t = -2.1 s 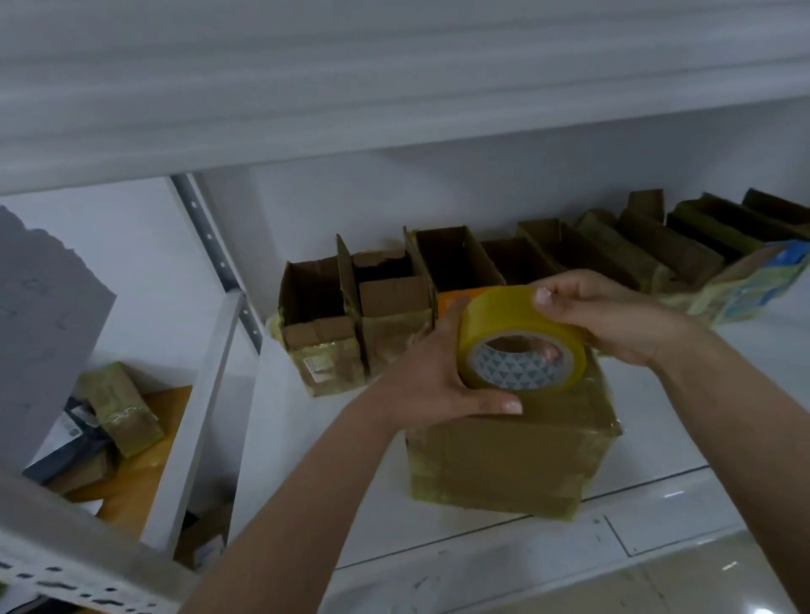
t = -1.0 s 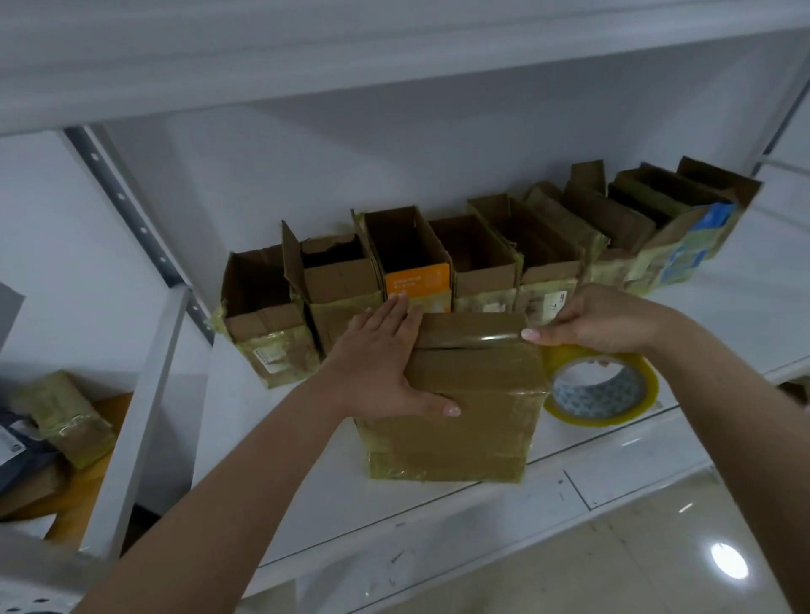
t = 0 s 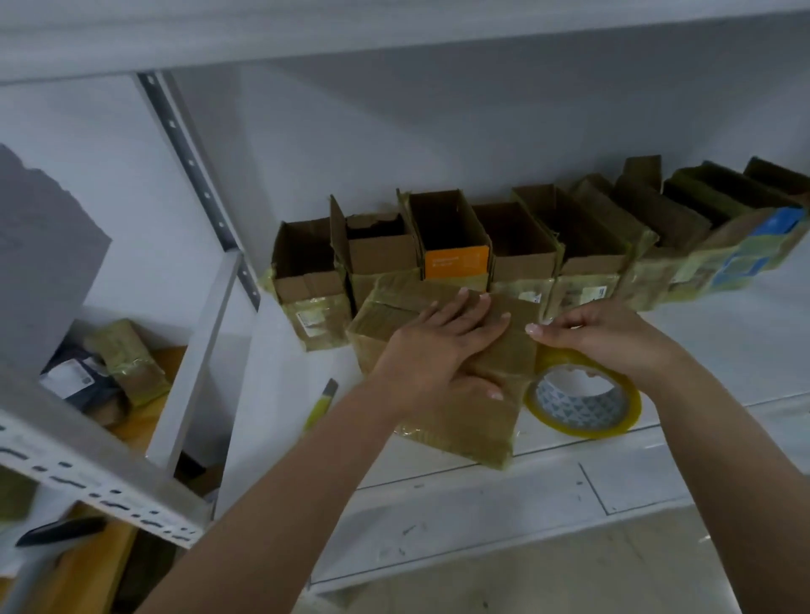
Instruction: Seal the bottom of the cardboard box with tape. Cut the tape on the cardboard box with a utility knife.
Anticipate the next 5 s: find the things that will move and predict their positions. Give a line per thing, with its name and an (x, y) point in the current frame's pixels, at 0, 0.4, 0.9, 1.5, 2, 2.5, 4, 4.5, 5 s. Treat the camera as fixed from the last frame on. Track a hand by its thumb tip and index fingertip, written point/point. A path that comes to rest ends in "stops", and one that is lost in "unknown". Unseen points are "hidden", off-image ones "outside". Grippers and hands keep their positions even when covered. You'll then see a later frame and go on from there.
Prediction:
taped brown cardboard box: (445, 380) (441, 375) (441, 375) (441, 375) (441, 375) (441, 375) (472, 383) stops
yellowish packing tape roll: (582, 394) (581, 394) (578, 399) (580, 406) (613, 428) (627, 434) (634, 419) (613, 433) (661, 453)
yellow utility knife: (319, 409) (302, 369) (285, 327) (533, 297) (560, 331) (572, 361) (485, 311) (519, 312) (352, 338)
left hand: (504, 389)/(505, 306) (333, 397)/(318, 388) (283, 327)/(279, 333) (535, 281)/(535, 321) (559, 320)/(544, 353) (556, 342)/(543, 350) (545, 322)/(515, 316) (558, 317)/(529, 342) (386, 331)/(367, 363)
right hand: (518, 325)/(533, 342) (520, 325)/(530, 346) (516, 327)/(531, 349) (585, 357)/(565, 348) (582, 363)/(568, 373) (595, 349)/(581, 365) (599, 335)/(579, 345) (615, 343)/(571, 325) (591, 373)/(595, 379)

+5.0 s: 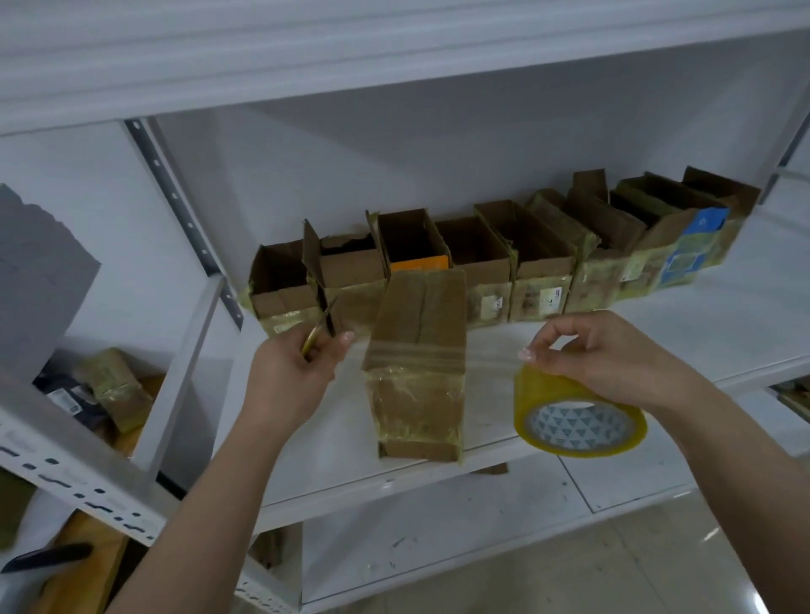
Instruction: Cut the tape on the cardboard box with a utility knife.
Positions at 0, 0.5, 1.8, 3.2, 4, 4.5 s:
taped brown cardboard box: (419, 367) (419, 367) (419, 367) (419, 367) (428, 375) (437, 377)
yellowish packing tape roll: (578, 414) (544, 416) (504, 427) (542, 463) (547, 425) (577, 383)
yellow utility knife: (314, 335) (308, 355) (472, 302) (466, 334) hidden hidden
left hand: (345, 329)/(330, 358) (335, 344)/(328, 372) (470, 296)/(458, 341) (471, 331)/(456, 348) (475, 343)/(431, 325) (438, 374)/(457, 318)
right hand: (515, 349)/(526, 358) (487, 358)/(501, 367) (487, 391)/(474, 381) (503, 387)/(516, 409) (524, 356)/(519, 372) (559, 308)/(549, 316)

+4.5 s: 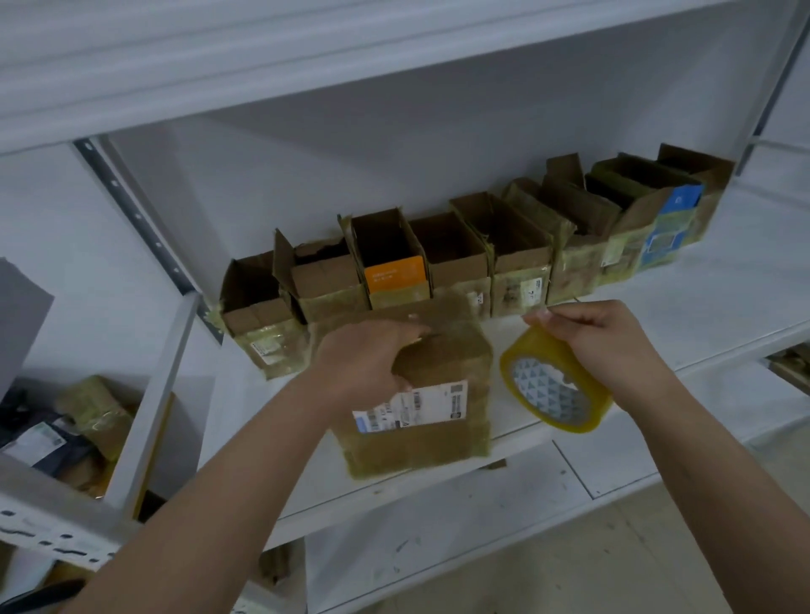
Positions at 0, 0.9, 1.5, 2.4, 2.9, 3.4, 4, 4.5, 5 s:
taped brown cardboard box: (411, 386) (403, 374) (397, 384) (397, 384) (385, 369) (396, 366) (408, 390) stops
yellowish packing tape roll: (554, 381) (542, 388) (520, 387) (545, 385) (510, 421) (496, 442) (493, 457) (520, 459) (529, 467)
yellow utility knife: hidden (379, 367) (421, 297) (283, 397) (342, 412) (322, 400) (430, 315) (461, 370) (469, 400)
left hand: (414, 382)/(431, 322) (391, 404)/(430, 347) (476, 308)/(442, 324) (315, 378)/(305, 419) (353, 396)/(367, 442) (337, 392)/(337, 421) (433, 310)/(429, 358) (465, 365)/(433, 396) (459, 388)/(429, 399)
right hand: (531, 304)/(520, 314) (508, 312)/(494, 319) (504, 308)/(473, 299) (480, 343)/(489, 340) (456, 375)/(467, 379) (441, 382)/(455, 392) (452, 411)/(449, 400) (477, 401)/(467, 412) (478, 391)/(471, 406)

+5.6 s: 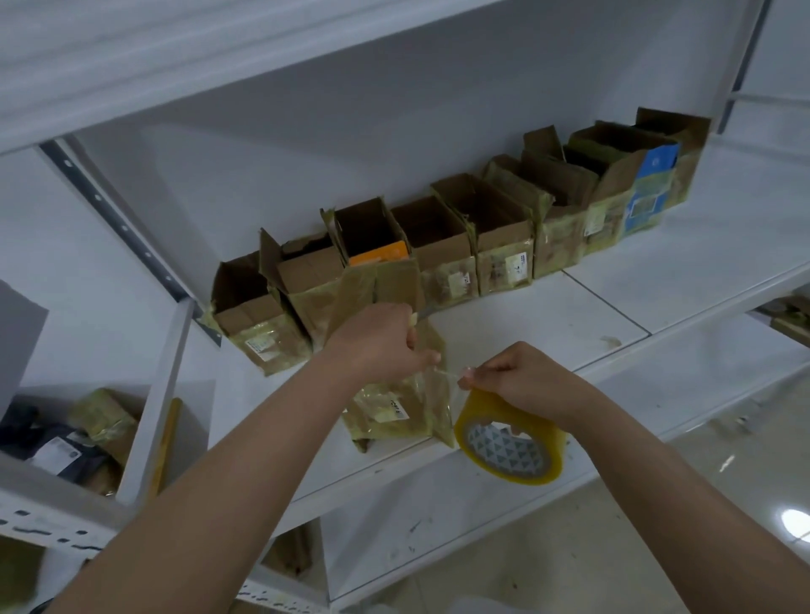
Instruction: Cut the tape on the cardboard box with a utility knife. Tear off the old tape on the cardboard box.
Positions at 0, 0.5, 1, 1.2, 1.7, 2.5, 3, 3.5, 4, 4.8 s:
taped brown cardboard box: (390, 373) (390, 373) (390, 373) (390, 373) (390, 373) (390, 373) (390, 373) (311, 346) stops
yellowish packing tape roll: (509, 439) (519, 443) (505, 375) (491, 354) (459, 263) (486, 318) (354, 330) stops
yellow utility knife: hidden hidden (418, 295) (428, 299) (410, 271) (246, 319) (223, 402) stops
left hand: (439, 346)/(410, 342) (421, 359)/(402, 343) (490, 293)/(454, 310) (475, 309)/(465, 325) (473, 283)/(477, 298) (275, 340)/(283, 334) (300, 354)/(297, 337) (357, 376)/(358, 356) (358, 374)/(358, 364) (329, 380)/(319, 354)
right hand: (459, 366)/(461, 391) (477, 380)/(479, 401) (481, 310)/(474, 340) (486, 295)/(471, 321) (488, 254)/(489, 240) (484, 344)/(498, 315) (435, 298)/(436, 283) (369, 377)/(375, 359) (368, 369)/(376, 364) (372, 381)/(379, 338)

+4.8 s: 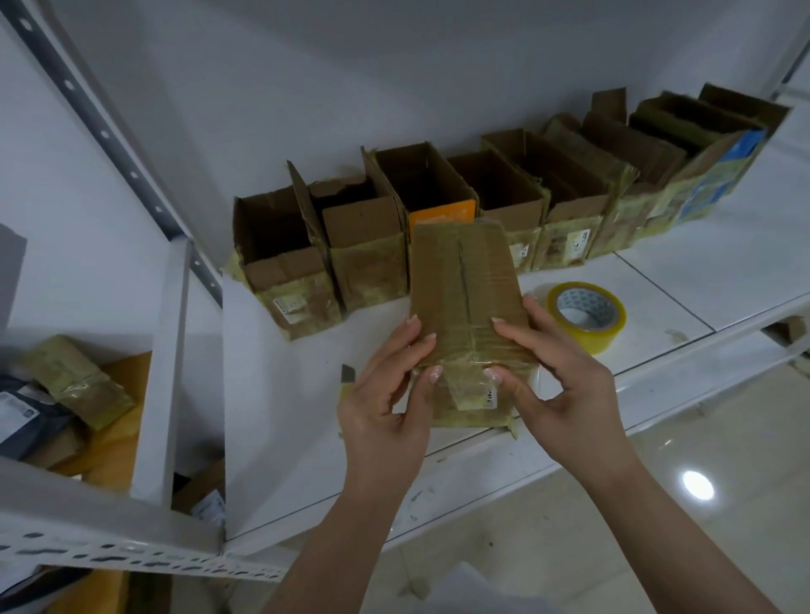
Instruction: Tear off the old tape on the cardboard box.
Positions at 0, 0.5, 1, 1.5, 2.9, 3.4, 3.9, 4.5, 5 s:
taped brown cardboard box: (466, 327) (481, 318) (494, 315) (491, 315) (496, 339) (485, 346) (465, 369) (491, 336) (462, 325)
left hand: (431, 367)/(425, 334) (384, 248)/(438, 213) (454, 242)/(462, 220) (413, 234)/(434, 218) (450, 266)/(464, 248) (454, 289)/(464, 262) (343, 227)/(424, 271) (400, 294)/(409, 300) (428, 292)/(425, 271)
right hand: (488, 372)/(497, 321) (533, 285)/(534, 231) (535, 272)/(534, 219) (540, 234)/(539, 195) (519, 280)/(510, 246) (487, 290)/(479, 267) (544, 400)/(510, 231) (487, 331)/(544, 247) (486, 313)/(484, 277)

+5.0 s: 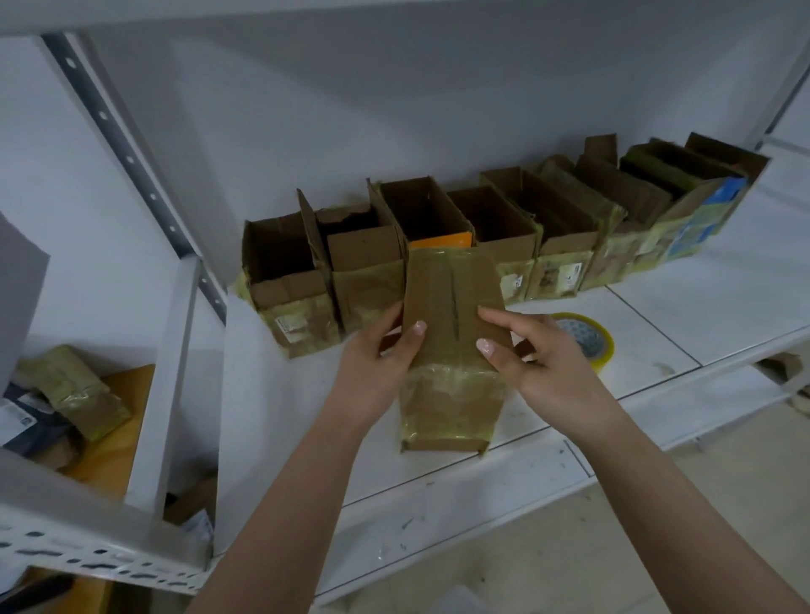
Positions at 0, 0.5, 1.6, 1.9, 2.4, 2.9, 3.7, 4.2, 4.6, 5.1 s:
taped brown cardboard box: (453, 349) (447, 350) (452, 350) (445, 367) (456, 367) (474, 381) (455, 363) (446, 326) (473, 313) (455, 371)
left hand: (422, 318)/(421, 297) (440, 384)/(437, 352) (429, 374)/(426, 343) (389, 336)/(401, 294) (402, 317)/(421, 305) (391, 305)/(420, 289) (424, 335)/(429, 319) (398, 207)/(408, 231) (397, 192)/(401, 199) (425, 271)/(426, 280)
right hand: (476, 339)/(475, 305) (457, 382)/(464, 355) (458, 382)/(475, 346) (480, 365)/(489, 325) (500, 344)/(493, 309) (530, 308)/(502, 274) (488, 338)/(476, 314) (474, 432)/(505, 298) (546, 343)/(548, 329) (504, 305)/(530, 289)

